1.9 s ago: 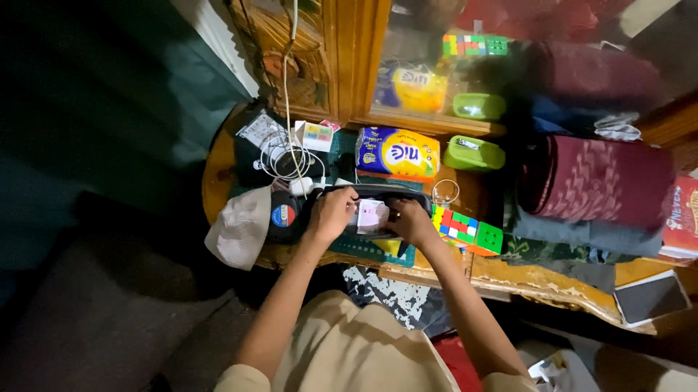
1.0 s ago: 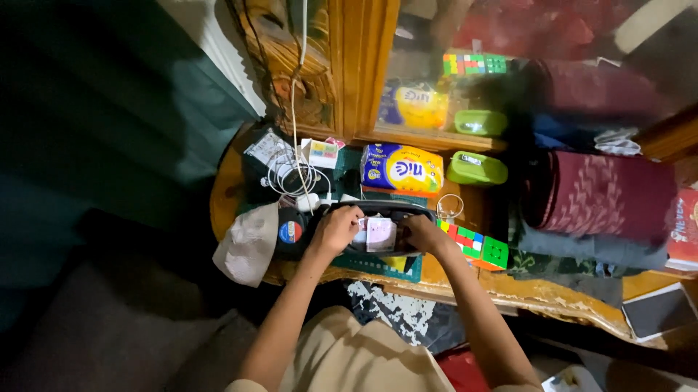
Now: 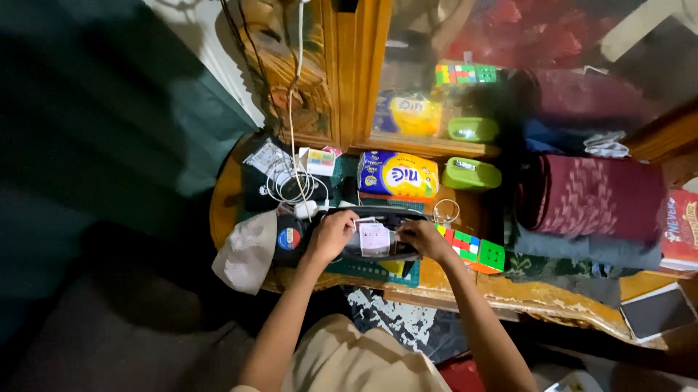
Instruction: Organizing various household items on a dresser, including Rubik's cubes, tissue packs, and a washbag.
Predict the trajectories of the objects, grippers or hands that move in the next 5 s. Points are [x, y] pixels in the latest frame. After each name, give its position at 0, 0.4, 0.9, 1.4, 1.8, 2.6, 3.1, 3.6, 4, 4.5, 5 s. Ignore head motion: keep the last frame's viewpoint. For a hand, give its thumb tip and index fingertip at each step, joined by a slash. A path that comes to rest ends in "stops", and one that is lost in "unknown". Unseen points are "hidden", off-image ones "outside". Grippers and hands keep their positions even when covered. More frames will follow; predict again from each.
small white carton with colored squares: [318, 162] [318, 162] [318, 162] [318, 162] [318, 162] [318, 162] [320, 161] [338, 159] [371, 212] [377, 235] [401, 230]
left hand: [352, 228]/[355, 218] [354, 225]/[354, 218] [357, 226]/[357, 218] [358, 227]/[358, 220] [335, 198]/[333, 194] [329, 197]/[329, 192] [318, 174]/[308, 167] [320, 163]/[314, 155] [356, 200]/[363, 198] [369, 235]/[360, 231] [389, 245]/[386, 235]
right hand: [399, 237]/[397, 233] [393, 235]/[399, 234] [391, 229]/[391, 226] [402, 224]/[397, 216] [352, 198]/[349, 186] [353, 183]/[354, 171] [319, 173]/[328, 146] [341, 183]/[347, 157] [382, 234]/[380, 197] [388, 256]/[384, 214] [417, 241]/[406, 225]

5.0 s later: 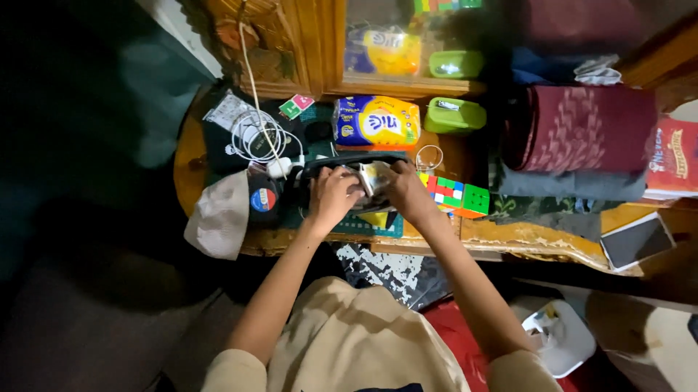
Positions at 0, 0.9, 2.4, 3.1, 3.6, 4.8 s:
pink and green card: [296, 106] [296, 106] [426, 175] [549, 369] [548, 367] [581, 349]
left hand: [361, 195]/[358, 185] [291, 128]/[291, 122] [418, 163]/[422, 156] [596, 372]/[595, 370] [599, 369]/[599, 367] [640, 345]/[638, 339]
right hand: [390, 189]/[378, 172] [316, 136]/[321, 130] [443, 175]/[443, 172] outside outside [645, 384]/[633, 371]

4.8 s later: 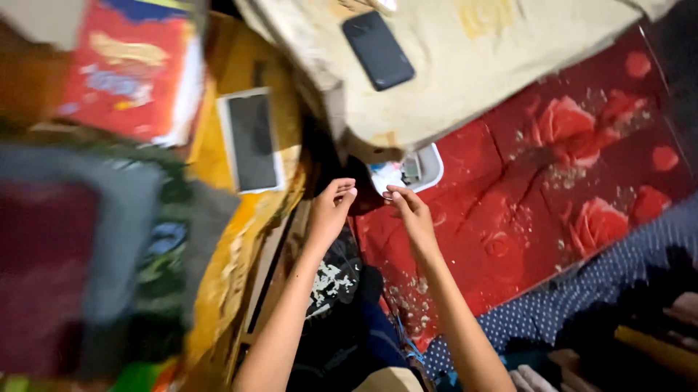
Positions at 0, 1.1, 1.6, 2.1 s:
left hand: [352, 189]/[351, 180] outside outside outside
right hand: [396, 194]/[388, 187] outside outside outside

